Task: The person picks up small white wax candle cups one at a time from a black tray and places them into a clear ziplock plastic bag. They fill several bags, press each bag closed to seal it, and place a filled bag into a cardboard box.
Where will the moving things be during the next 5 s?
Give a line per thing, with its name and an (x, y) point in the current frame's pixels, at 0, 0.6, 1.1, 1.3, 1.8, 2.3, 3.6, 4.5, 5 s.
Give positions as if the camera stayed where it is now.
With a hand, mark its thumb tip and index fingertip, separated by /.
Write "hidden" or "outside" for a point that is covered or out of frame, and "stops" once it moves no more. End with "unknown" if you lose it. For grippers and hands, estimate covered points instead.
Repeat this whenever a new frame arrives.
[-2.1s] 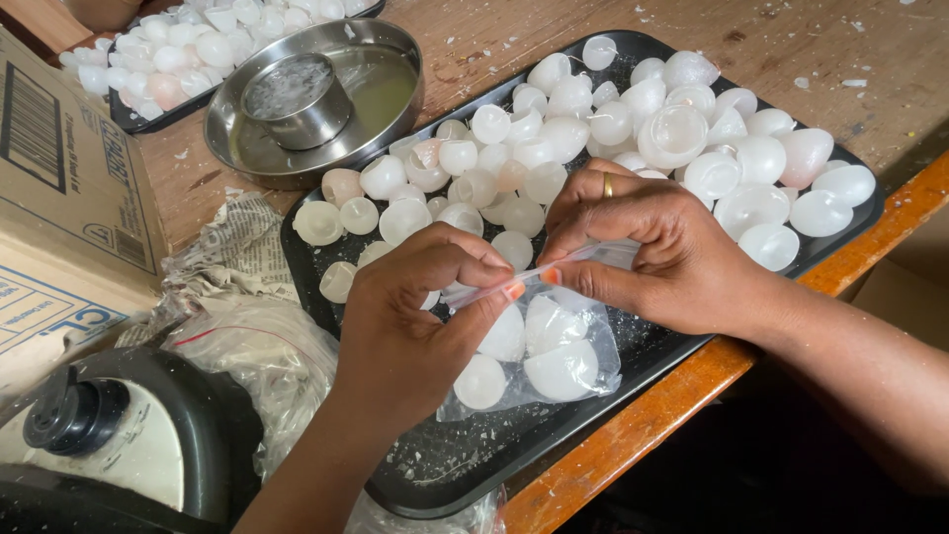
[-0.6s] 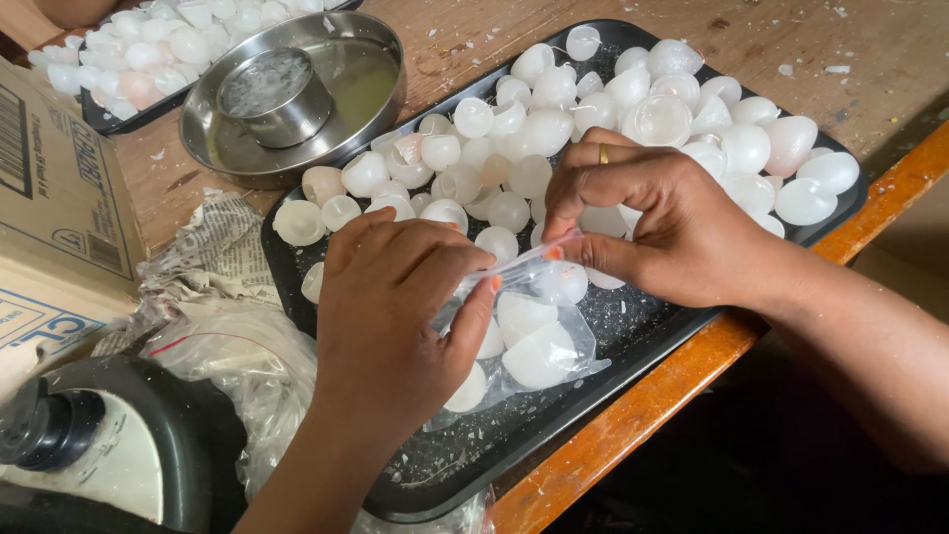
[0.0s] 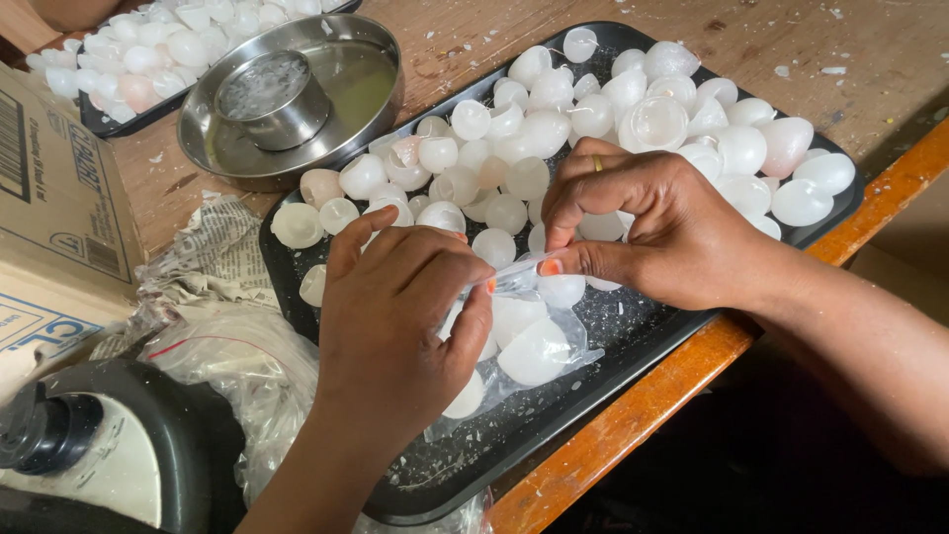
clear ziplock bag of wax cups: (519, 334) (526, 334) (506, 302) (508, 298) (509, 303) (512, 312) (525, 317) (515, 314) (511, 309)
left hand: (478, 289)/(480, 277) (505, 297)/(501, 295) (450, 268)/(436, 260) (436, 252)/(430, 248) (426, 259)/(432, 206) (465, 276)/(458, 204) (489, 291)/(489, 216) (479, 273)/(474, 220) (462, 273)/(460, 233)
right hand: (548, 282)/(560, 265) (533, 302)/(532, 288) (589, 214)/(592, 202) (602, 212)/(604, 201) (573, 243)/(557, 229) (552, 273)/(535, 253) (528, 299)/(518, 277) (549, 264)/(543, 236) (578, 237)/(594, 222)

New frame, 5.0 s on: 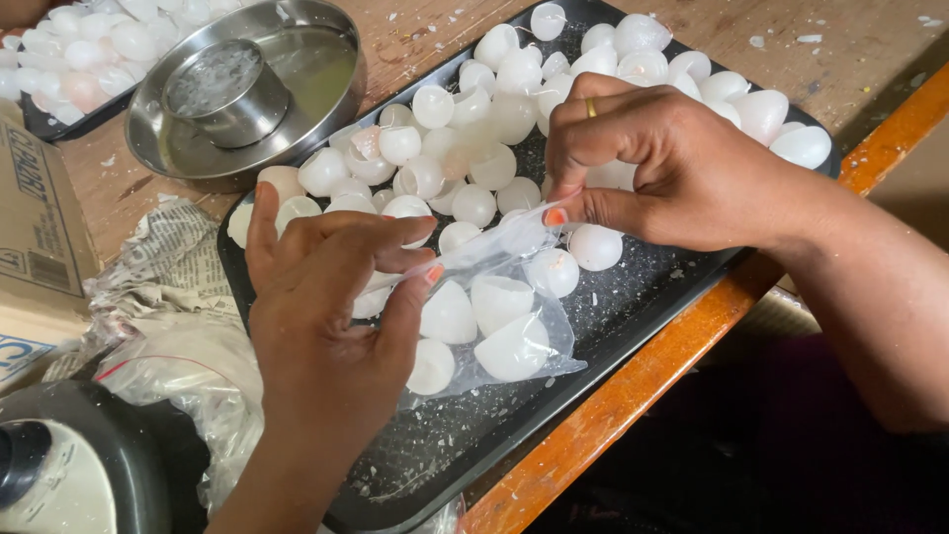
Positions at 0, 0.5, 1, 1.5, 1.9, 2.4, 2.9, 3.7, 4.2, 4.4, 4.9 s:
clear ziplock bag of wax cups: (482, 311) (489, 314) (482, 290) (484, 287) (484, 287) (488, 289) (490, 300) (567, 225) outside outside (893, 261)
left hand: (428, 275)/(422, 233) (447, 278)/(446, 262) (386, 244)/(359, 196) (399, 251)/(389, 235) (386, 251)/(378, 237) (409, 259)/(408, 247) (429, 270)/(418, 255) (527, 388)/(519, 273) outside/(883, 138) outside/(886, 154) (876, 288)/(831, 278)
right hand: (551, 230)/(567, 214) (522, 249)/(525, 230) (536, 202)/(561, 192) (539, 214)/(553, 203) (539, 218)/(539, 206) (530, 223)/(525, 214) (523, 246)/(520, 232) (654, 142)/(617, 166) outside outside (937, 260)/(909, 242)

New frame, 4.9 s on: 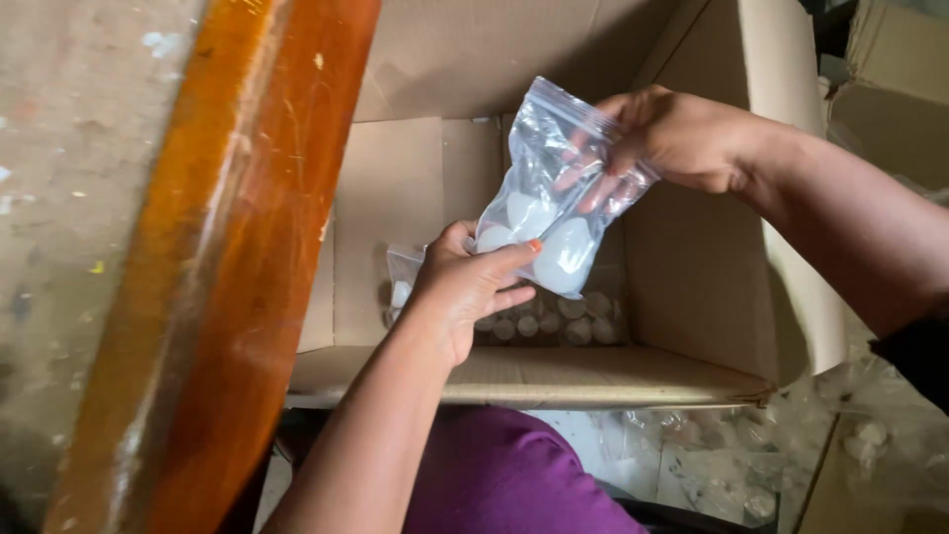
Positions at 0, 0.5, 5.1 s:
clear ziplock bag of wax cups: (560, 190) (529, 237) hidden
left hand: (536, 246)/(509, 230) (502, 273)/(493, 269) unknown
right hand: (607, 172)/(577, 153) (567, 238)/(557, 238) outside

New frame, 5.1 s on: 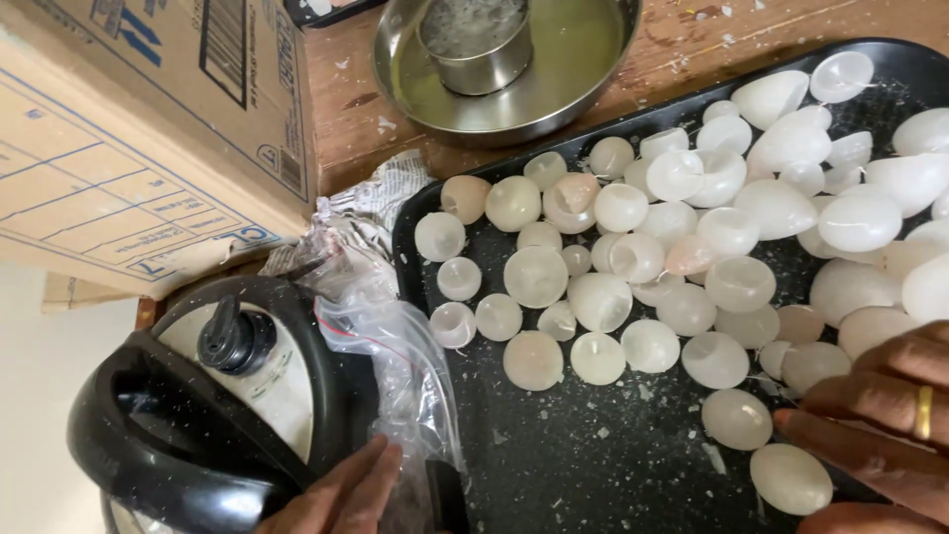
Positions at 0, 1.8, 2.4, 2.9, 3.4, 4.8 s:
clear ziplock bag: hidden hidden hidden hidden (568, 367) (683, 289)
red-striped plastic pack of empty bags: (397, 378) hidden (423, 363) (432, 379) (436, 394) (448, 343)
right hand: (754, 508)/(725, 432) (722, 470)/(716, 395) outside outside (671, 371)/(634, 369) (827, 254)/(800, 246)

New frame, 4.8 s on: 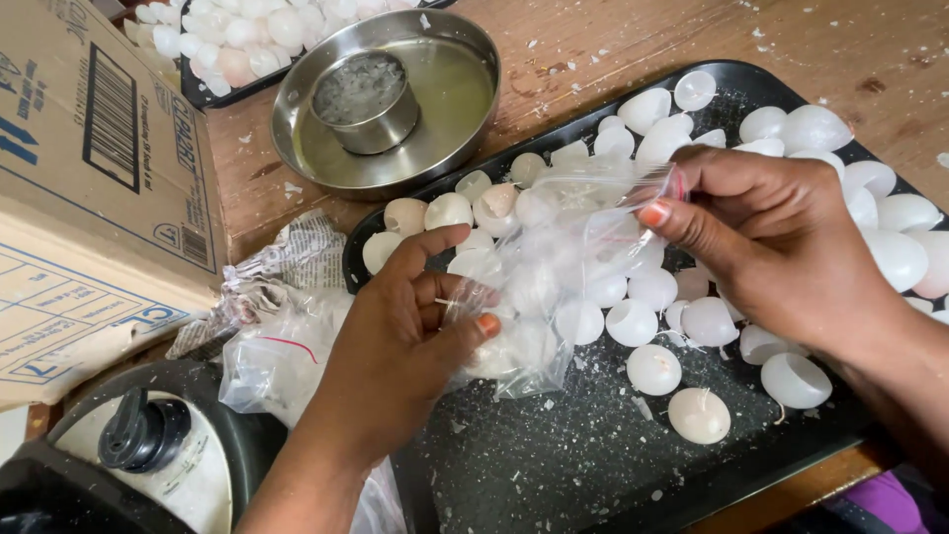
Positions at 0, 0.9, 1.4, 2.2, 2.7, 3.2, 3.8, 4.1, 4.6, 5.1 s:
clear ziplock bag: (546, 274) (542, 231) (508, 131) (597, 260) (561, 410) (562, 405) (590, 409) (587, 386) (570, 378) (593, 389)
pinkish wax candle cup: (698, 415) (698, 415) (698, 415) (698, 415) (698, 415) (698, 415) (619, 318) (570, 360) (548, 367) (563, 372)
white wax candle cup: (652, 369) (652, 369) (652, 369) (652, 369) (652, 369) (652, 369) (652, 369) (652, 369) (652, 369) (740, 182)
left hand: (493, 324)/(463, 230) (427, 249)/(408, 236) (434, 245)/(399, 245) (532, 324)/(509, 252) (481, 297)/(451, 237) (521, 359)/(542, 341) (561, 370)/(581, 363) (525, 343)/(560, 302) (496, 322)/(534, 297) (532, 338)/(552, 333)
right hand: (651, 220)/(630, 218) (700, 209)/(673, 204) (690, 146)/(670, 153) (746, 292)/(740, 283) (731, 409)/(721, 398) (746, 416)/(712, 365) (671, 350)/(641, 291) (717, 299)/(688, 287) (683, 377)/(691, 333) (770, 218)/(770, 133)

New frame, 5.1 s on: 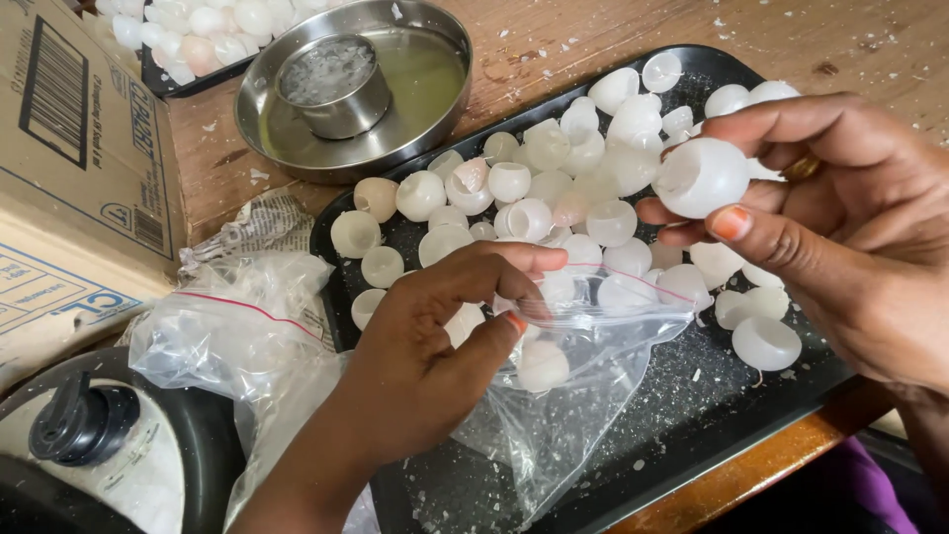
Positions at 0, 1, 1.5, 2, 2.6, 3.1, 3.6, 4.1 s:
clear ziplock bag: (571, 378) (558, 354) (502, 327) (514, 331) (547, 316) (567, 320) (467, 349) (562, 376)
pinkish wax candle cup: (541, 365) (537, 390) (505, 374) (495, 371) (565, 376) (590, 381) (456, 404) (533, 437)
white wax candle cup: (700, 177) (566, 363) (520, 352) (516, 354) (582, 366) (624, 373) (477, 404) (576, 444)
white wax candle cup: hidden hidden hidden (618, 185) (551, 319) (598, 339) (472, 367) (563, 398)
white wax candle cup: (623, 295) (623, 295) (623, 295) (623, 295) (623, 295) (623, 295) (615, 260) (605, 221)
left hand: (512, 331)/(531, 326) (502, 304)/(518, 285) (396, 308)/(423, 299) (418, 333)/(439, 326) (483, 301)/(487, 263) (507, 302)/(492, 228) (401, 342)/(411, 327) (488, 355)/(515, 331)
right hand: (725, 215)/(723, 139) (691, 303)/(665, 270) (605, 324)/(569, 289) (662, 218)/(649, 189) (618, 300)/(599, 293) (661, 268)/(626, 263) (557, 342)/(531, 313) (660, 249)/(622, 220)

